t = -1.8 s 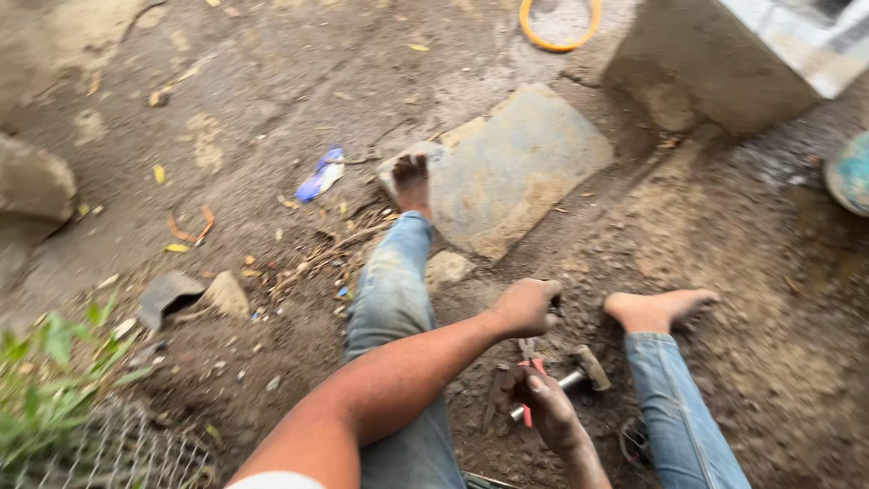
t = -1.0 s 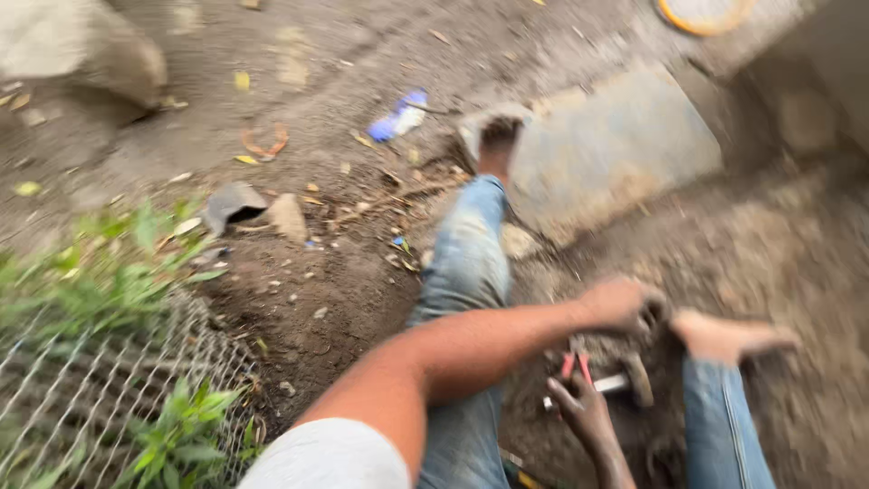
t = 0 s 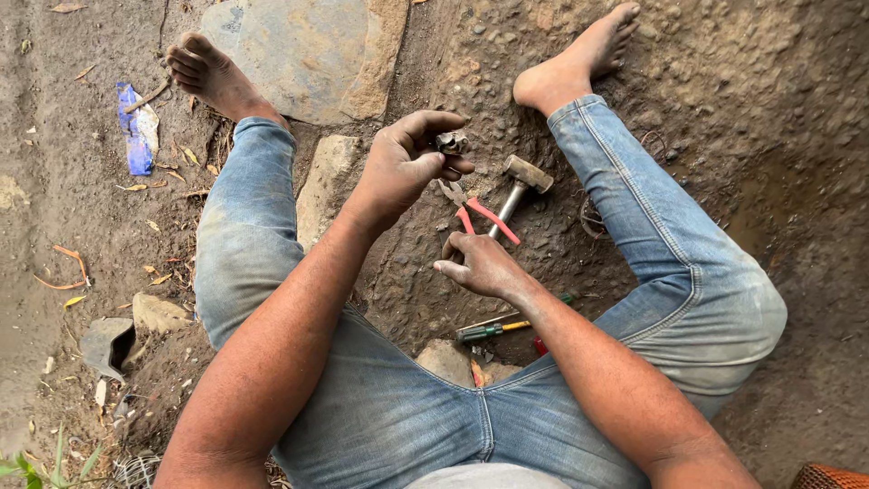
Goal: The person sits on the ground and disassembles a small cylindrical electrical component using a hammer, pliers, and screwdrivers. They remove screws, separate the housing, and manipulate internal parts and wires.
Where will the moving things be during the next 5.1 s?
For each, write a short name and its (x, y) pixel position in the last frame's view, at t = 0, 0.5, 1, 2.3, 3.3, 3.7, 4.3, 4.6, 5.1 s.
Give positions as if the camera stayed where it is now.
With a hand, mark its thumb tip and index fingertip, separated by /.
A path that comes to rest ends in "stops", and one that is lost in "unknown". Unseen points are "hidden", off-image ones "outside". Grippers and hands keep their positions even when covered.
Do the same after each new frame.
small metal component: (452, 143) (458, 148) (462, 146) (450, 147) (446, 160) (444, 160) (444, 155) (433, 155) (424, 177)
flat steel chisel: (441, 266) (441, 266) (441, 266) (441, 266) (441, 266) (441, 266) (441, 266) (445, 253) (453, 231)
left hand: (438, 159)/(460, 121) (442, 156)/(457, 129) (450, 144)/(464, 130) (439, 145)/(453, 133) (428, 147)/(453, 138) (432, 150)/(453, 139) (436, 163)/(452, 140) (434, 164)/(437, 146) (426, 178)/(429, 159)
right hand: (438, 266)/(451, 264) (438, 271)/(450, 268) (445, 270)/(458, 267) (449, 260)/(462, 260) (441, 244)/(451, 243) (442, 252)/(452, 250) (446, 261)/(457, 259) (426, 258)/(456, 241) (444, 230)/(456, 211)

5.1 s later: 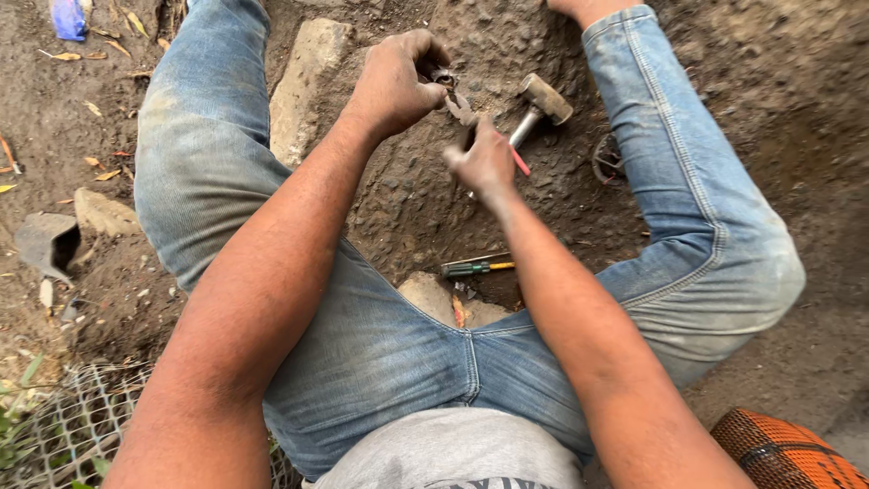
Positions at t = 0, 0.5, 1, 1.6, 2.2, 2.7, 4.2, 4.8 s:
red-handled pliers: (474, 124) (456, 169) (436, 196) stops
small metal component: (441, 79) (433, 80) (463, 104) (462, 109) (464, 112) (462, 111) (469, 116) (469, 116)
metal-handled hammer: (535, 113) (535, 113) (535, 113) (535, 113) (535, 113) (535, 113) (598, 107) (566, 135)
flat steel chisel: (467, 150) (481, 123) (541, 117) (488, 111) (489, 116) (487, 116) (467, 74) (423, 167)
left hand: (444, 81)/(451, 56) (443, 82)/(442, 75) (473, 116)/(474, 90) (465, 111)/(470, 85) (461, 98)/(468, 92) (462, 109)/(467, 81) (493, 84)/(471, 78) (475, 141)/(465, 147)
right hand: (452, 149)/(467, 130) (470, 120)/(471, 121) (554, 120)/(563, 107) (493, 123)/(504, 109) (494, 121)/(505, 111) (490, 124)/(502, 112) (579, 119)/(574, 132) (540, 152)/(547, 168)

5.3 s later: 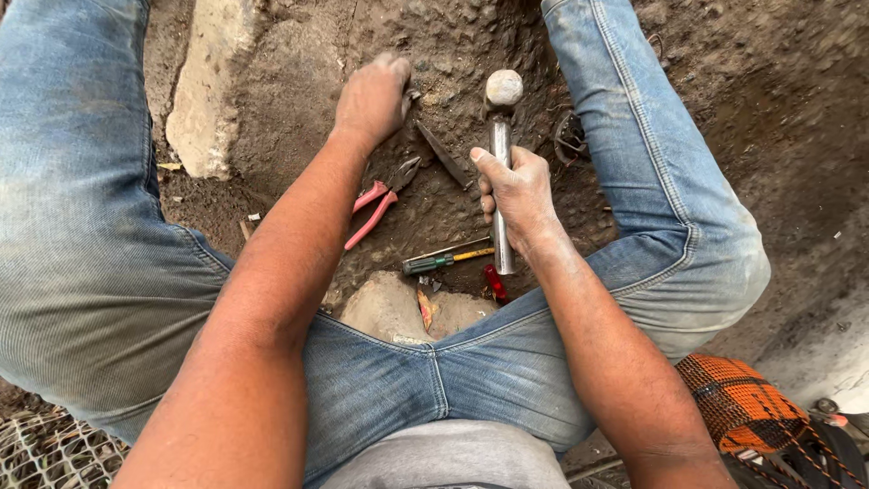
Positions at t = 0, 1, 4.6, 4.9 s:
small metal component: (411, 96) (426, 59) (426, 57) (434, 45)
metal-handled hammer: (501, 126) (473, 82) (506, 104) (506, 104)
left hand: (409, 84)/(408, 69) (434, 55)/(439, 25) (454, 42)/(459, 45) (454, 35)/(471, 6)
right hand: (474, 152)/(486, 170) (447, 97)/(461, 116) (493, 177)/(501, 163) (490, 130)/(498, 127)

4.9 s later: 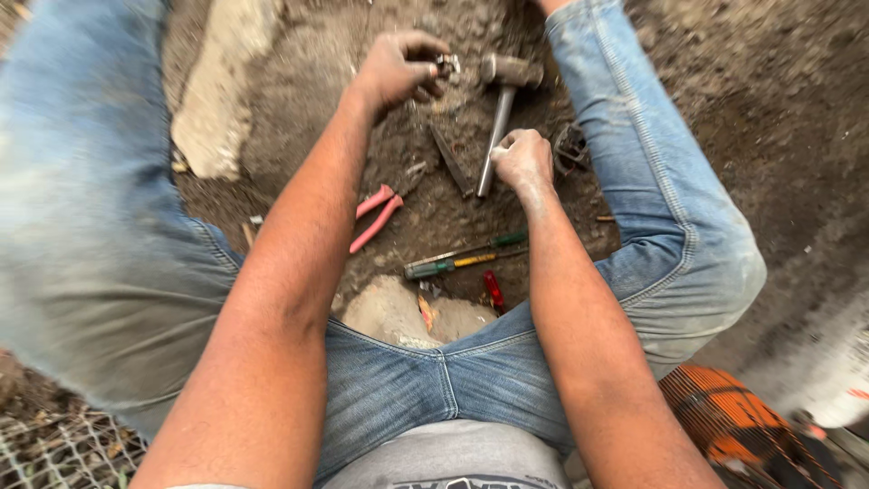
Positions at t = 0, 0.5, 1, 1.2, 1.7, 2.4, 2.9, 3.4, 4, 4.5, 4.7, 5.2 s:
small metal component: (445, 65) (464, 96) (773, 201) (723, 258) hidden hidden hidden hidden hidden hidden hidden hidden
left hand: (460, 57)/(476, 31) (472, 112)/(466, 82) (375, 137)/(391, 95) (382, 153)/(387, 118) (336, 163)/(335, 130) (320, 157)/(351, 135) (344, 174)/(335, 154) (347, 180)/(334, 136) (349, 163)/(336, 112) (346, 144)/(331, 96) (346, 150)/(335, 106) (365, 201)/(380, 151)
right hand: (487, 146)/(494, 143) (470, 77)/(461, 69) (808, 211)/(792, 191) (752, 249)/(738, 241) (553, 228)/(532, 248) (482, 219)/(473, 213) (744, 159)/(732, 148) (506, 234)/(507, 230) (533, 191)/(538, 195) (547, 211)/(551, 209) (548, 210)/(554, 211) (546, 203)/(554, 211)

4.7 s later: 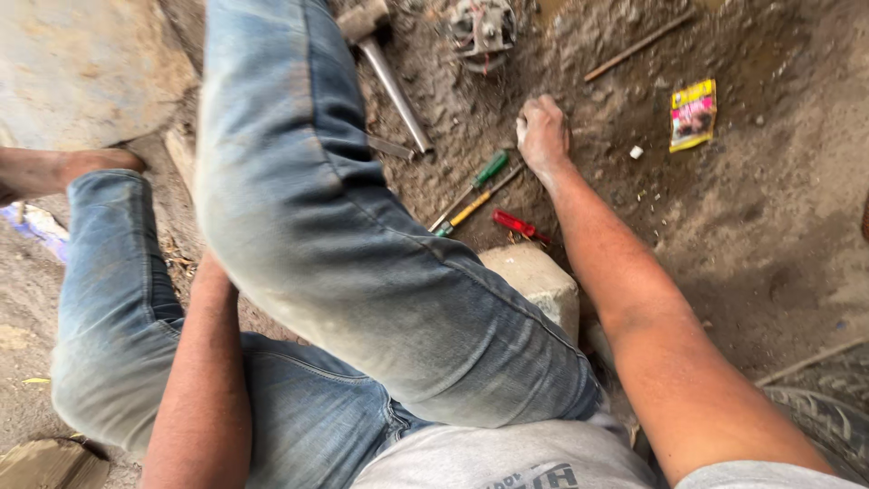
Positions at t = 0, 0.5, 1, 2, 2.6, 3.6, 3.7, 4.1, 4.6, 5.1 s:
cylindrical electric motor with wires: (482, 31) (482, 31) hidden hidden hidden (329, 60) (303, 59) (281, 73) (283, 93) (288, 94)
left hand: (265, 199)/(246, 168) (216, 254)/(203, 207) unknown
right hand: (515, 111)/(520, 108) (503, 107)/(521, 107) (521, 63)/(544, 61) outside outside outside outside (316, 13)/(288, 13) (316, 22)/(292, 41) (304, 41)/(293, 45)

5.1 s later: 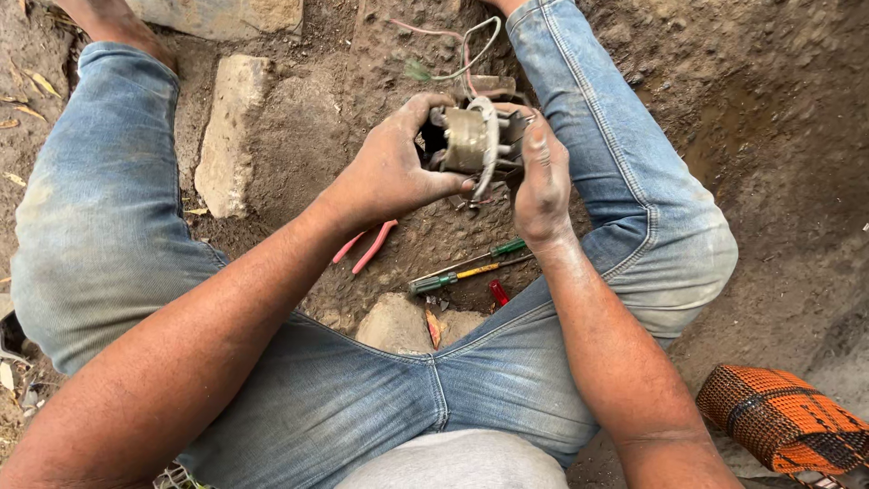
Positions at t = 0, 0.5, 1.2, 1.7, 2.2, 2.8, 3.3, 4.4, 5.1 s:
cylindrical electric motor with wires: (475, 141) (496, 161) (510, 176) hidden hidden (247, 104) (310, 55) (471, 92) outside
red-handled screwdriver: (498, 293) (498, 293) (498, 293) (498, 293) (498, 293) (492, 295) (609, 257) (580, 132) (515, 166)
left hand: (468, 189)/(450, 105) (483, 163)/(463, 114) (501, 238)/(509, 119) (450, 192)/(455, 171) (288, 121)/(300, 118) (229, 96)/(250, 91) (318, 102)/(272, 15) (386, 127)/outside outside
right hand: (539, 126)/(495, 108) (566, 115)/(498, 109) (561, 113)/(504, 98) (721, 162)/(697, 163) (577, 300)/(579, 312) (481, 304)/(496, 291) (597, 242)/(605, 239) (505, 127)/(563, 52) (486, 169)/(492, 135)

